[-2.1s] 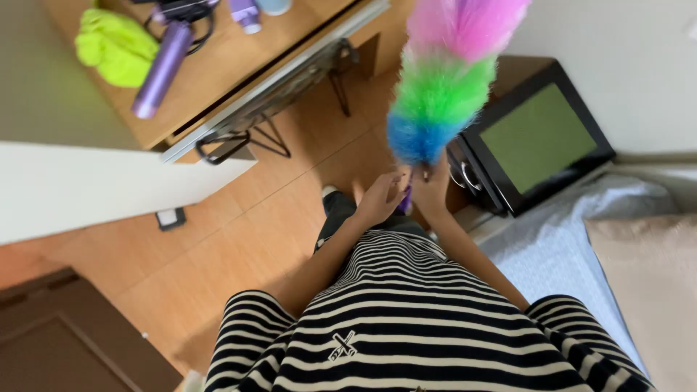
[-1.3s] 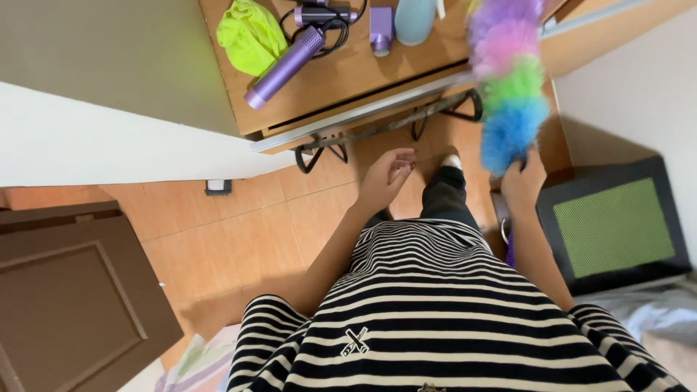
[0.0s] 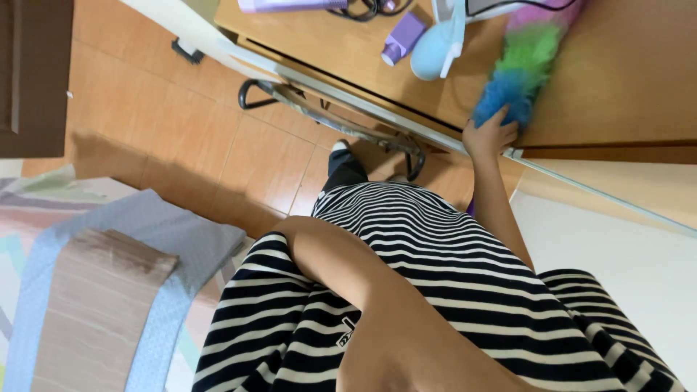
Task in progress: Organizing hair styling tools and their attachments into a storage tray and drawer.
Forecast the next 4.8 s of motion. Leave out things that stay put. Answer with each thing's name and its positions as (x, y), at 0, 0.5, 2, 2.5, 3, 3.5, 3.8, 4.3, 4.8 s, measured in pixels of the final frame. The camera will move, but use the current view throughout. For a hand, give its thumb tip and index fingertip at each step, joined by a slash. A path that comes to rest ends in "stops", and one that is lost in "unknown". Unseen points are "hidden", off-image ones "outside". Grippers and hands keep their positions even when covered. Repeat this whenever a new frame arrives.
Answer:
rainbow feather duster: (534, 41) (538, 59) stops
purple corded hair styler: (292, 3) (292, 3) (308, 12) (200, 31) (168, 92) (286, 69) (198, 81) (172, 117) (220, 128)
black and pink curling barrel attachment: outside outside outside outside outside outside outside (355, 57) (371, 10)
left hand: outside/(565, 386) (326, 375)/(500, 350) (321, 3)/(322, 8) (251, 48)/(232, 15) (201, 116)/(188, 54) (310, 102)/(309, 69) (231, 115)/(231, 84) (210, 156)/(210, 103) (250, 154)/(252, 127)
right hand: (471, 121)/(512, 104) (506, 27)/(515, 38) (519, 39)/(523, 47) (335, 118)/(332, 29) (345, 40)/(350, 29) (321, 47)/(313, 38) (365, 42)/(345, 30) (350, 74)/(341, 46) (359, 24)/outside

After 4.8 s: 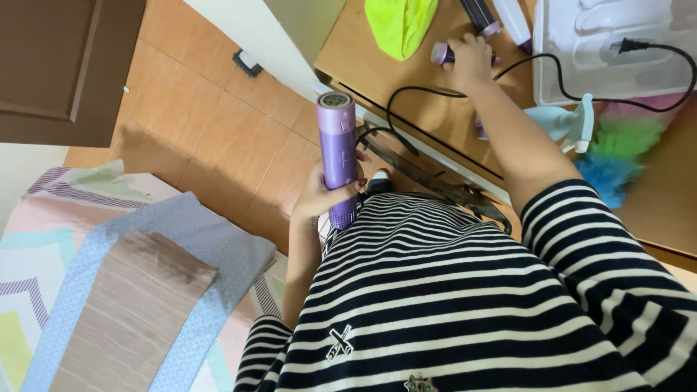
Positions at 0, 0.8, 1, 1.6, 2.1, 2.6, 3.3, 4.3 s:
purple corded hair styler: (339, 158) (365, 126) (388, 112) (378, 116) (451, 201) (386, 147) (410, 128) (403, 134)
black and pink curling barrel attachment: (460, 54) (486, 59) stops
left hand: (359, 186)/(362, 159) (393, 159)/(393, 124) (411, 142)/(395, 104) (404, 149)/(397, 102) (442, 244)/(464, 191) (409, 183)/(411, 139) (423, 191)/(398, 140) (409, 183)/(384, 131)
right hand: (447, 66)/(449, 41) (418, 102)/(413, 104) (414, 91)/(404, 91) (482, 94)/(471, 82) (422, 148)/(414, 135) (433, 130)/(402, 113) (423, 84)/(419, 77) (441, 166)/(425, 154)

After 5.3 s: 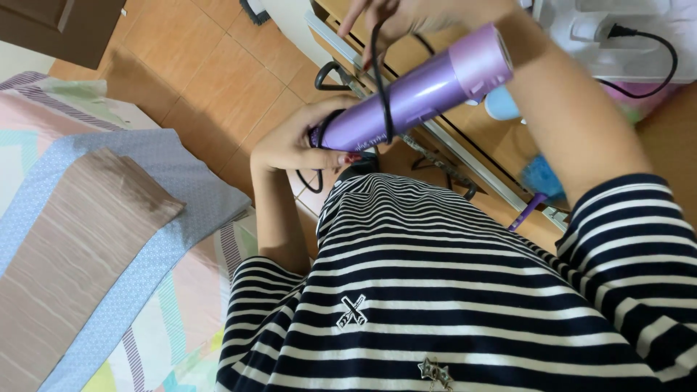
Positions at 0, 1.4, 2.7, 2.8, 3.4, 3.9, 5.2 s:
purple corded hair styler: (412, 100) (413, 71) (245, 43) (256, 40) (359, 22) (377, 20) (451, 80)
left hand: (347, 157)/(361, 98) (392, 126)/(380, 73) (271, 117)/(316, 67) (234, 89)/(300, 66) (363, 72)/(336, 63) (377, 91)/(338, 65) (373, 149)/(385, 101)

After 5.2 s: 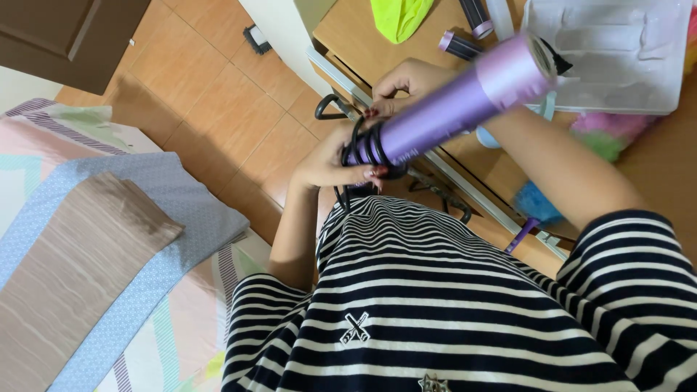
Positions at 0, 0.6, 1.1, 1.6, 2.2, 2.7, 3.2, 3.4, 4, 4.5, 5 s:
purple corded hair styler: (446, 112) (370, 66) (361, 44) (322, 82) (360, 67) (293, 62) (385, 60) (431, 60) (278, 110) (268, 72) (381, 81)
left hand: (374, 175)/(384, 131) (348, 131)/(370, 118) (361, 119)/(348, 92) (362, 122)/(340, 90) (371, 130)/(347, 91) (328, 103)/(311, 85) (375, 121)/(348, 88) (380, 130)/(362, 117) (283, 158)/(322, 118) (290, 98)/(272, 83) (358, 128)/(348, 84)
right hand: (378, 118)/(379, 118) (391, 139)/(368, 114) (370, 136)/(368, 95) (362, 145)/(354, 76) (386, 125)/(390, 119) (393, 98)/(395, 94) (378, 123)/(379, 121) (361, 109)/(366, 109) (357, 86)/(354, 89) (362, 157)/(354, 120) (356, 166)/(346, 153)

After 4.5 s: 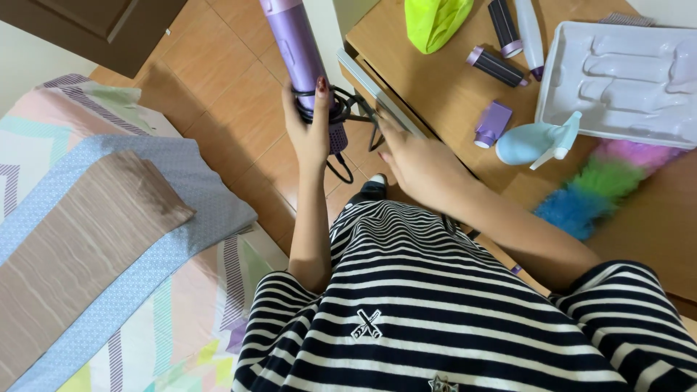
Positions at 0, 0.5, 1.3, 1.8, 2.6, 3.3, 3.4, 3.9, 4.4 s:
purple corded hair styler: (304, 63) (411, 82) (333, 110) (299, 98) (402, 104) (415, 149) (426, 144) (445, 123) (429, 108)
left hand: (321, 90)/(305, 75) (383, 127)/(379, 83) (318, 126)/(352, 131) (300, 116)/(325, 94) (368, 138)/(383, 115) (386, 186)/(380, 144) (395, 196)/(386, 154) (431, 218)/(407, 155) (383, 212)/(402, 170)
right hand: (385, 154)/(381, 117) (380, 159)/(372, 146) (406, 52)/(391, 48) (363, 185)/(381, 108) (388, 153)/(401, 116) (419, 175)/(411, 164) (426, 166)/(416, 158) (442, 139)/(434, 132) (417, 149)/(425, 116)

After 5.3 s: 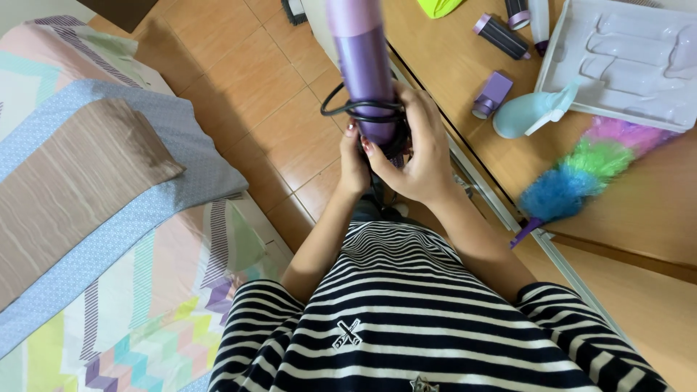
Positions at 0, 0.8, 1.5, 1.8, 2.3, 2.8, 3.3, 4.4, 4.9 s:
purple corded hair styler: (367, 71) (373, 83) (321, 68) (340, 68) (371, 71) (405, 72) (395, 73) (377, 68) (424, 93)
left hand: (354, 128)/(376, 108) (351, 124)/(330, 79) (303, 91)/(346, 83) (314, 97)/(339, 97) (339, 102)/(356, 104) (377, 115)/(371, 112) (392, 144)/(375, 102) (383, 112)/(364, 94) (421, 140)/(401, 99)
right hand: (369, 139)/(396, 84) (377, 144)/(396, 92) (400, 168)/(393, 156) (397, 180)/(396, 152) (395, 154)/(398, 140) (397, 115)/(410, 116) (389, 107)/(406, 102) (375, 152)/(377, 133) (355, 165)/(364, 144)

